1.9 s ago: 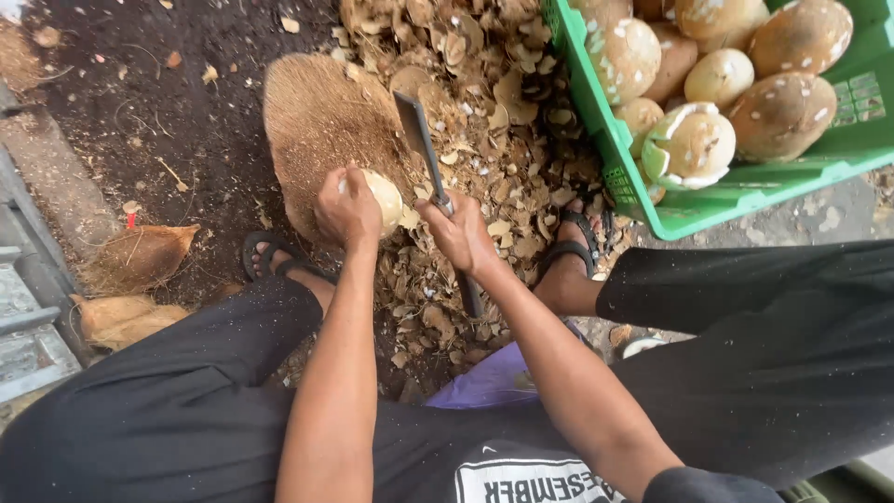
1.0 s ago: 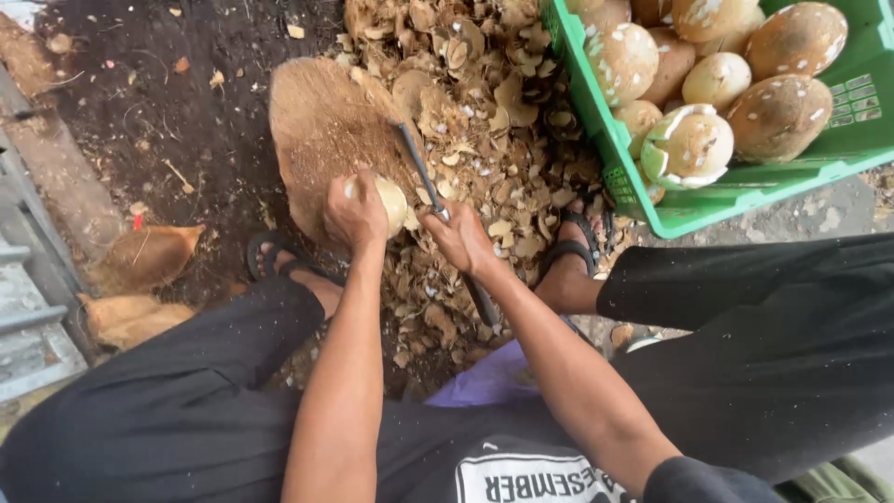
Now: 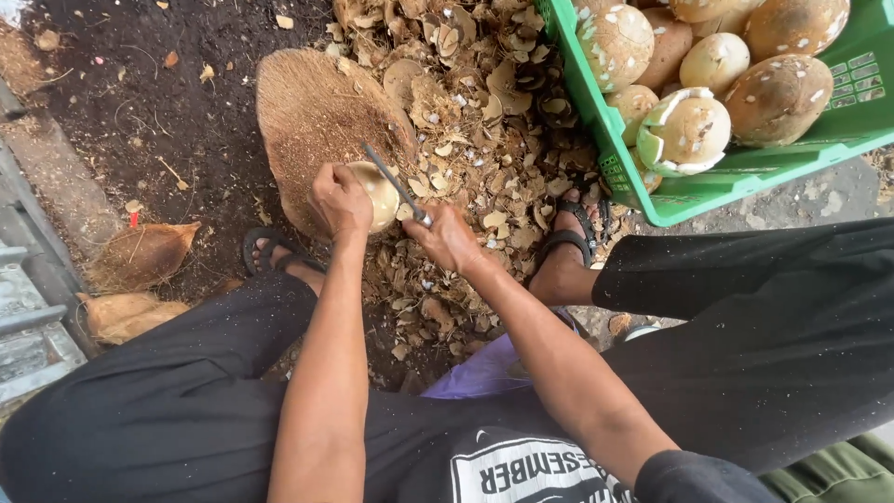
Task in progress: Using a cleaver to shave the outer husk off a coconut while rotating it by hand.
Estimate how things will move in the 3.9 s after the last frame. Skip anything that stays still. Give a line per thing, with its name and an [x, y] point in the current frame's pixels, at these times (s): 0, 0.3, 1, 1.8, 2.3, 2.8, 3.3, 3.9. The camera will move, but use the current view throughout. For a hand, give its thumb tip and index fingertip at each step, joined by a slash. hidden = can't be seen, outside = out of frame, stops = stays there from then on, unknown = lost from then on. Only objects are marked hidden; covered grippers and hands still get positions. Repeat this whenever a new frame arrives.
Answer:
long steel cleaver: [423, 219] [425, 208] [429, 202] [434, 194] [428, 209] [435, 197] [444, 203] [435, 205]
left hand: [338, 167]/[350, 177] [338, 170]/[354, 174] [338, 168]/[350, 172] [342, 167]/[352, 172] [338, 169]/[350, 169] [358, 158]/[332, 163] [395, 213]/[355, 162] [348, 158]/[351, 163]
right hand: [406, 226]/[420, 247] [401, 210]/[409, 229] [404, 200]/[414, 223] [406, 192]/[416, 217] [408, 213]/[417, 229] [410, 202]/[421, 214] [429, 216]/[441, 189] [413, 209]/[418, 221]

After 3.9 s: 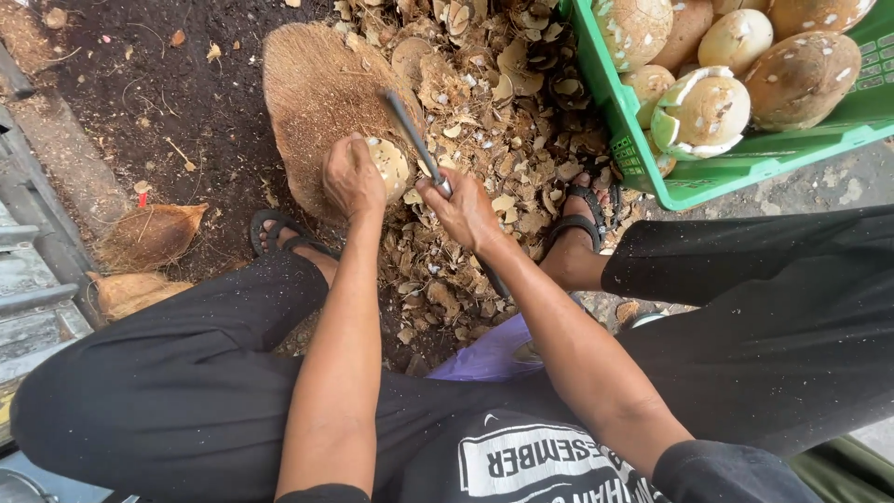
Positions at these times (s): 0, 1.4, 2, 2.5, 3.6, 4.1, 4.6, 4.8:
pale round coconut: [377, 170] [388, 169] [383, 170] [400, 172] [400, 162] [394, 164] [376, 171] [374, 166]
long steel cleaver: [441, 186] [447, 175] [455, 183] [447, 194] [458, 181] [457, 194] [441, 201] [440, 184]
left hand: [354, 137]/[357, 143] [356, 145]/[370, 147] [356, 135]/[369, 138] [375, 139]/[383, 145] [367, 144]/[378, 151] [357, 144]/[371, 156] [342, 136]/[353, 151] [343, 133]/[356, 149]
right hand: [419, 189]/[424, 202] [430, 182]/[437, 199] [430, 186]/[444, 202] [433, 203]/[448, 212] [436, 177]/[442, 194] [440, 200]/[448, 216] [426, 207]/[432, 218] [415, 187]/[425, 202]

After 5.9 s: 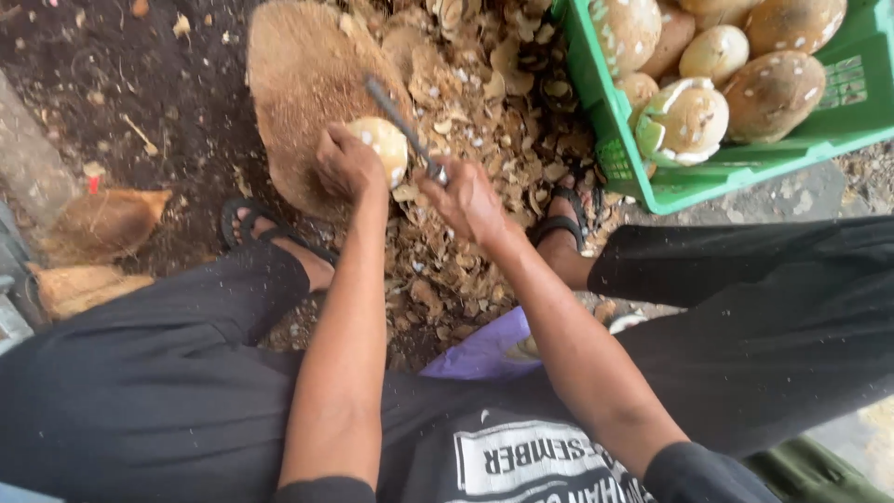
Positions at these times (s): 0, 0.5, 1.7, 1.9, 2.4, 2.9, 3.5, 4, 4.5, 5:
pale round coconut: [374, 151] [378, 149] [341, 174] [352, 172] [347, 168] [348, 168] [349, 167] [355, 169] [367, 170] [365, 168]
long steel cleaver: [436, 172] [439, 179] [447, 182] [440, 179] [424, 191] [431, 173] [415, 191] [430, 176] [435, 193] [440, 178]
left hand: [334, 129]/[350, 136] [341, 126]/[353, 135] [358, 145]/[325, 140] [379, 167]/[345, 136] [326, 123]/[332, 139] [321, 124]/[332, 140] [328, 126]/[335, 139] [310, 125]/[330, 144] [336, 134]/[339, 129] [332, 131]/[335, 126]
right hand: [411, 176]/[424, 192] [420, 181]/[430, 199] [432, 186]/[433, 190] [428, 178]/[431, 179] [402, 196]/[401, 205] [406, 171]/[414, 193] [397, 201]/[404, 214] [411, 182]/[416, 202] [420, 195]/[426, 210] [414, 175]/[419, 192]

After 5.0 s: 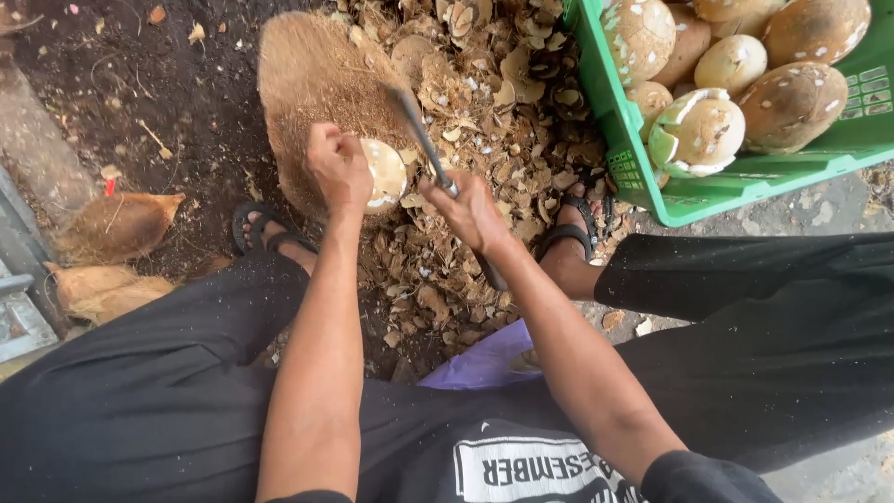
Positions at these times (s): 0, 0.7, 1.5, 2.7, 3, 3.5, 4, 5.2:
pale round coconut: [374, 175] [368, 176] [369, 171] [374, 166] [373, 156] [375, 165] stops
left hand: [342, 138]/[345, 133] [340, 137]/[335, 131] [348, 138]/[355, 140] [353, 128]/[358, 139] [398, 140]/[353, 119] [363, 133]/[358, 133] stops
right hand: [422, 185]/[427, 201] [416, 208]/[425, 220] [408, 175]/[417, 201] [424, 190]/[435, 209] [424, 194]/[430, 211] [415, 193]/[422, 211] [424, 196]/[432, 215] [416, 181]/[424, 203]

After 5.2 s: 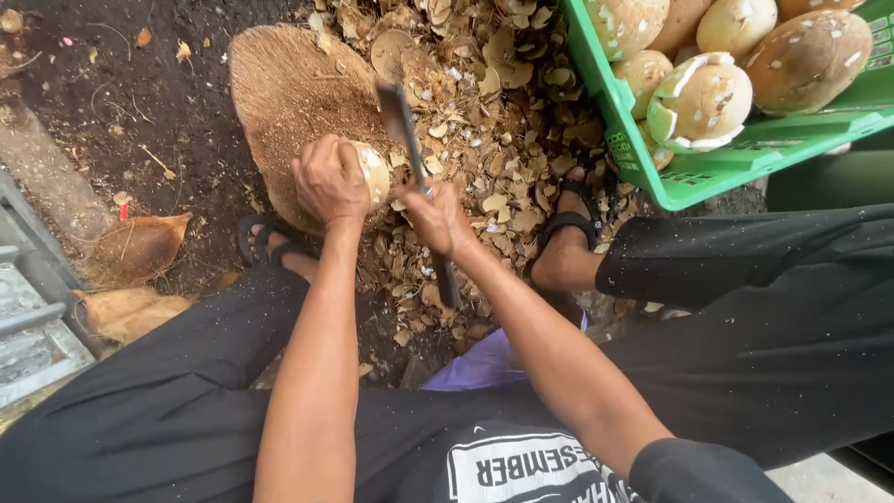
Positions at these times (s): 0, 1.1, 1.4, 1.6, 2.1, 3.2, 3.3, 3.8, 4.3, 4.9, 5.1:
pale round coconut: [356, 176] [355, 183] [353, 184] [353, 184] [354, 181] [344, 182] [342, 186] [343, 201] [359, 188] [351, 195] [336, 201]
long steel cleaver: [423, 191] [415, 208] [426, 200] [435, 182] [416, 199] [444, 187] [446, 191] [421, 219] [421, 216] [425, 220] [424, 211]
left hand: [343, 141]/[345, 142] [353, 147]/[347, 148] [342, 147]/[334, 154] [335, 144]/[343, 150] [340, 147]/[343, 147] [365, 169]/[303, 135] [371, 191]/[328, 147] [334, 160]/[325, 167] [345, 159]/[349, 152] [349, 160]/[332, 160] [323, 172]/[316, 168]
right hand: [397, 190]/[408, 211] [390, 210]/[401, 227] [403, 204]/[411, 217] [413, 181]/[424, 197] [394, 197]/[405, 222] [415, 184]/[428, 207] [417, 191]/[433, 211] [397, 229]/[405, 245] [400, 221]/[410, 240] [402, 220]/[408, 231] [401, 216]/[411, 232]

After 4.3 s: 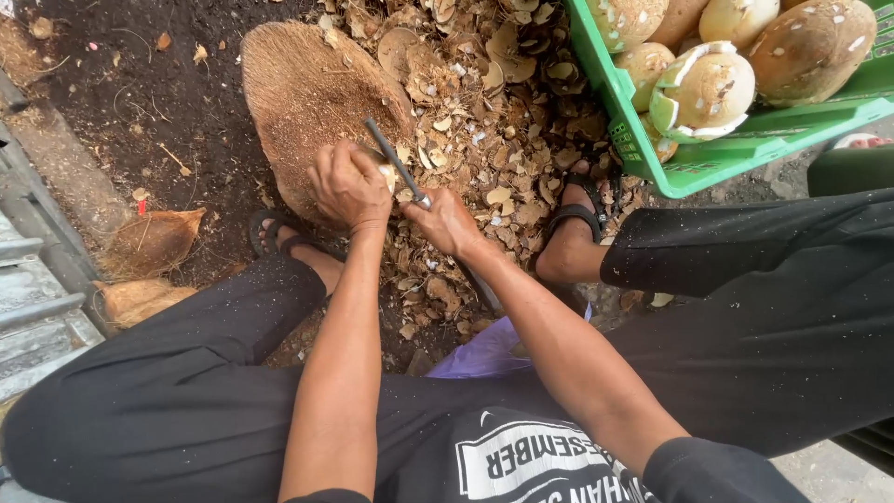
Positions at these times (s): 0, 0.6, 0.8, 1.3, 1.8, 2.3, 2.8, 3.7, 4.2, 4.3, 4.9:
pale round coconut: [365, 179] [356, 185] [341, 191] [330, 210] [347, 202] [354, 200] [350, 201] [339, 197] [346, 194] [341, 192] [357, 175]
long steel cleaver: [423, 203] [428, 209] [427, 200] [448, 180] [396, 222] [405, 214] [421, 213] [440, 201] [434, 201] [433, 204] [413, 196]
left hand: [350, 150]/[354, 144] [354, 150]/[337, 151] [329, 161]/[322, 158] [310, 174]/[307, 182] [308, 179]/[324, 185] [320, 174]/[334, 178] [315, 174]/[332, 176] [316, 179]/[312, 157] [357, 183]/[322, 158] [339, 174]/[313, 158] [329, 149]/[342, 152]
right hand: [403, 207]/[413, 227] [405, 209]/[412, 221] [404, 204]/[415, 220] [423, 189]/[431, 198] [376, 224]/[390, 230] [399, 212]/[406, 221] [407, 225]/[415, 234] [378, 182]/[388, 152] [429, 222]/[433, 197] [435, 224]/[438, 204] [398, 202]/[410, 215]

